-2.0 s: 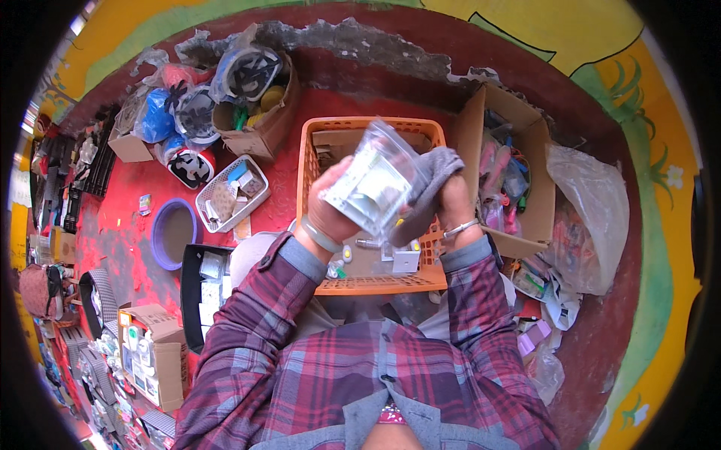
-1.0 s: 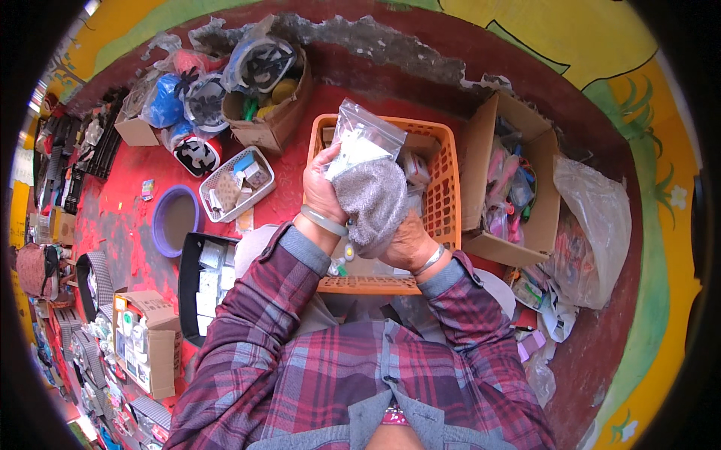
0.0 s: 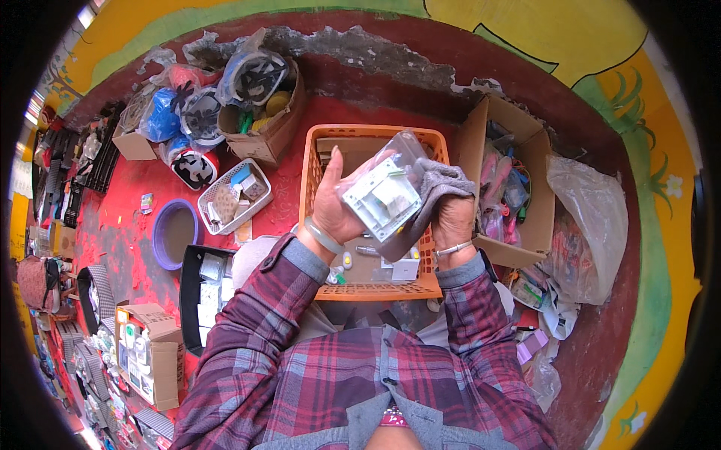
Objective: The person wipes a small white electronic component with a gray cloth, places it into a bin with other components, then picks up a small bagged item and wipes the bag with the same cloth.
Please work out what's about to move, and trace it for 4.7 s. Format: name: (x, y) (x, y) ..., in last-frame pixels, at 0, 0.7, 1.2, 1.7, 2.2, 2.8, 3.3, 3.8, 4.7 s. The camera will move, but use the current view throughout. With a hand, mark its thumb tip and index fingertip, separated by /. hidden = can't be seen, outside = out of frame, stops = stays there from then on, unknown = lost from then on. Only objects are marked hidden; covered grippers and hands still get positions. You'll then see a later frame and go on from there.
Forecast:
white switch plate in clear bag: (383, 192) (394, 187) (361, 166) (388, 215) (397, 213) (362, 159) (403, 181) (390, 205) (387, 217)
gray cloth: (435, 193) (442, 195) (478, 188) (428, 198) (445, 191) (463, 188) (434, 196) (431, 198) (418, 189)
left hand: (341, 148)/(399, 151) (365, 165)/(385, 157) (320, 142)/(344, 134) (382, 180)/(393, 186) (386, 177)/(402, 184) (316, 143)/(341, 131) (373, 173)/(393, 159) (387, 176)/(396, 175) (394, 200)/(390, 203)
right hand: (434, 172)/(429, 163) (445, 175)/(441, 175) (504, 166)/(480, 161) (419, 184)/(415, 176) (442, 178)/(442, 172) (477, 166)/(466, 162) (447, 172)/(433, 163) (423, 181)/(415, 171) (408, 192)/(402, 173)

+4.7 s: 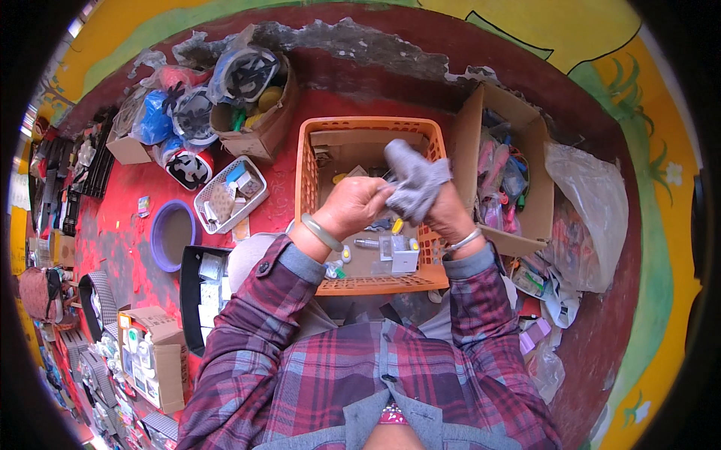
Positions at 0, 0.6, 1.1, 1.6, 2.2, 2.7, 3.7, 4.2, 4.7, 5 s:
white switch plate in clear bag: (383, 209) (382, 220) (374, 206) (367, 187) (385, 201) (375, 182) (376, 174) (372, 163) (387, 179) (394, 185)
gray cloth: (415, 180) (407, 213) (417, 211) (418, 185) (421, 185) (409, 185) (422, 182) (406, 183) (441, 157) (435, 176)
left hand: (390, 192)/(387, 194) (393, 201)/(386, 204) (370, 168)/(373, 184) (341, 142)/(349, 150) (388, 176)/(403, 174) (376, 165)/(387, 160) (358, 156)/(375, 150) (353, 159)/(377, 147) (370, 156)/(393, 152) (375, 162)/(397, 160)
right hand: (403, 183)/(398, 164) (395, 218)/(391, 211) (406, 213)/(404, 209) (412, 181)/(399, 164) (412, 173)/(403, 168) (390, 183)/(388, 162) (412, 175)/(409, 161) (389, 181)/(402, 162) (435, 162)/(424, 146) (433, 162)/(417, 152)

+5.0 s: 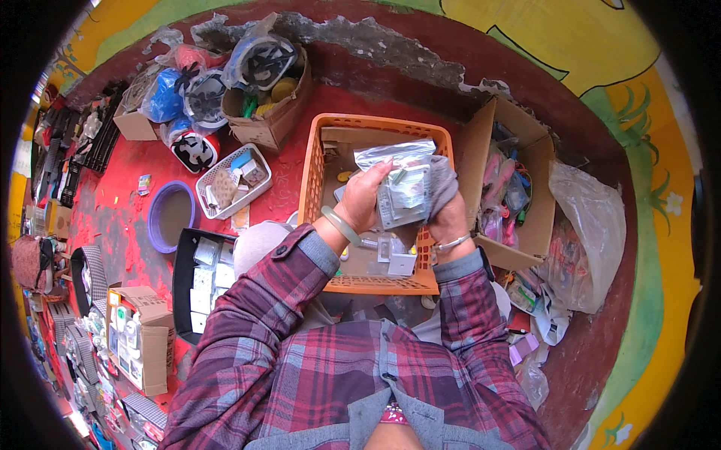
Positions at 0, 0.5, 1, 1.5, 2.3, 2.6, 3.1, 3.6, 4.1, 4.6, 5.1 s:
white switch plate in clear bag: (402, 187) (409, 199) (400, 225) (391, 248) (359, 163) (357, 149) (359, 158) (410, 148) (397, 155) (359, 146) (407, 157)
gray cloth: (443, 182) (445, 182) (464, 173) (427, 185) (388, 176) (375, 193) (401, 183) (408, 186) (416, 191) (479, 177) (371, 182)
left hand: (386, 162)/(407, 163) (414, 188)/(425, 190) (403, 203)/(411, 214) (405, 226)/(408, 227) (369, 158)/(397, 159) (332, 135)/(359, 123) (334, 141)/(361, 128) (375, 144)/(374, 141) (396, 166)/(403, 160) (348, 136)/(356, 124) (374, 170)/(396, 167)
right hand: (443, 168)/(428, 157) (442, 171)/(437, 160) (495, 162)/(460, 149) (434, 171)/(430, 160) (372, 199)/(376, 168) (370, 217)/(362, 194) (382, 204)/(385, 176) (441, 174)/(442, 157) (439, 173)/(432, 165) (511, 167)/(490, 158) (375, 210)/(386, 170)

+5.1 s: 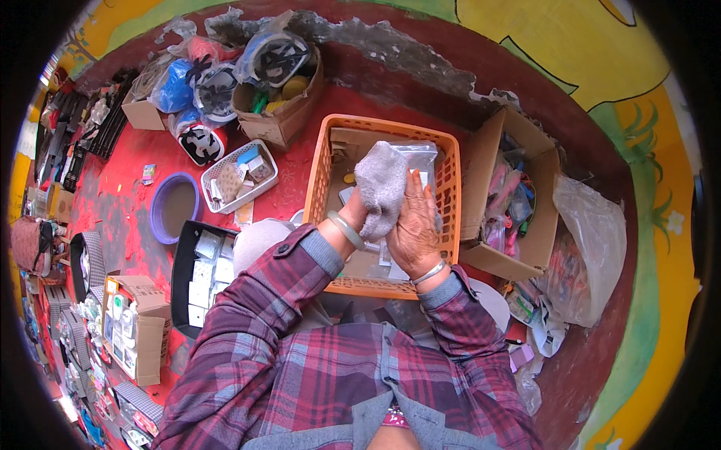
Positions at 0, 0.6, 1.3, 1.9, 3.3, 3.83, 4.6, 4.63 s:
white switch plate in clear bag: (417, 163) (411, 208) (400, 216) hidden (403, 217) (380, 192) (388, 167) (390, 168)
gray cloth: (381, 186) (458, 178) (420, 173) (392, 165) (428, 171) (406, 170) (482, 178) (483, 177)
left hand: (384, 174)/(406, 172) (412, 186)/(432, 186) (396, 184)/(417, 167) (412, 205)/(426, 191) (393, 192)/(418, 168) (377, 156)/(405, 152) (358, 135)/(395, 129) (361, 139)/(397, 132)
right hand: (382, 214)/(396, 175) (469, 170)/(463, 159) (441, 192)/(428, 171) (401, 197)/(398, 178) (456, 171)/(443, 161) (398, 212)/(411, 177) (515, 178)/(496, 164) (507, 180)/(491, 164)

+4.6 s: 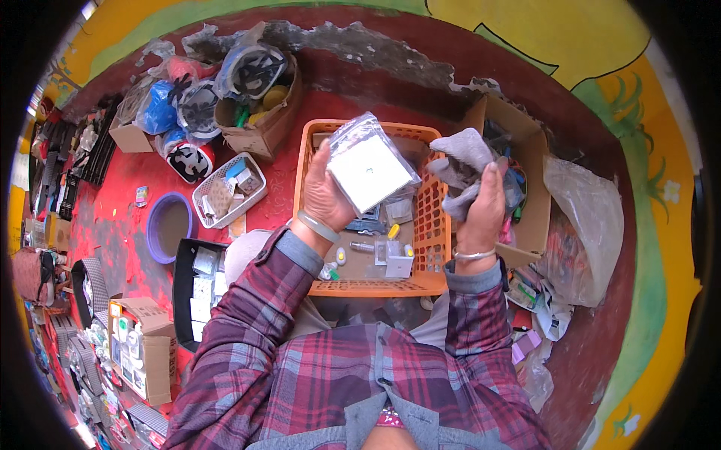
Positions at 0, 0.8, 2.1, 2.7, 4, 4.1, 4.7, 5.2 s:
white switch plate in clear bag: (370, 168) (338, 162) (258, 294) stops
gray cloth: (462, 166) (408, 200) (292, 194) (163, 230) (165, 236) stops
black bin of white components: (201, 290) (201, 290) (201, 290) (201, 290) (220, 302) (227, 300) (234, 305) (236, 336)
left hand: (335, 142)/(371, 131) (303, 158)/(327, 131) (199, 254)/(200, 244) (158, 224)/(160, 221) (228, 348)/(225, 361) (244, 346)/(248, 351) (262, 380)/(254, 381) (247, 392)/(244, 393)
right hand: (488, 167)/(471, 152) (429, 176)/(416, 177) (306, 164)/(290, 164) (275, 207)/(274, 199) (396, 274)/(393, 264) (389, 278)/(384, 268) (393, 286)/(390, 281) (397, 290)/(395, 281)

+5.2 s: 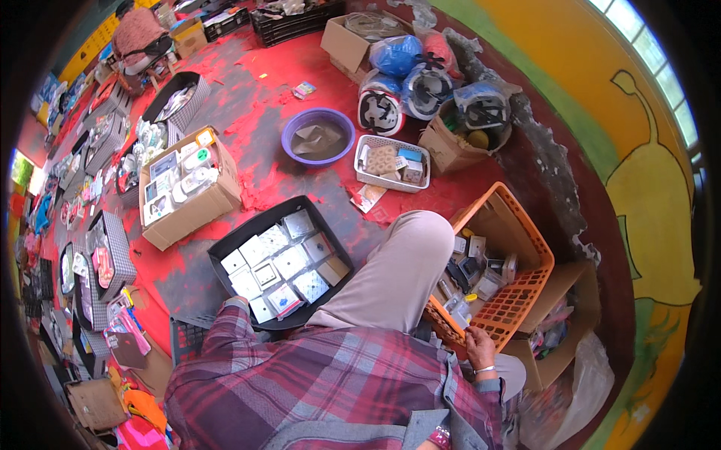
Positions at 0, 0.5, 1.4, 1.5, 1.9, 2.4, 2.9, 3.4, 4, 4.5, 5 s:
gray cloth: (315, 139) (315, 139) (315, 139) (315, 139) (315, 139) (313, 173) (320, 164) (321, 143) (314, 178) (312, 161) (319, 157)
purple basin: (318, 136) (318, 136) (317, 142) (319, 146) (317, 163) stops
left hand: (238, 312)/(232, 310) (316, 186)/(313, 183) (326, 178)/(326, 180) (328, 183)/(328, 185) (333, 206)/(333, 207) (313, 197)/(308, 189) (321, 175)/(320, 177) (312, 142)/(313, 146) (320, 191)/(312, 188) (306, 163)/(305, 160) (302, 160)/(309, 157)
right hand: (466, 334)/(469, 327) (436, 328)/(445, 308) (440, 333)/(439, 317) (440, 334)/(439, 318) (441, 333)/(440, 317) (445, 332)/(442, 316) (442, 333)/(440, 317) (441, 334)/(439, 318) (441, 335)/(440, 319) (439, 331)/(440, 316) (436, 328)/(437, 315)

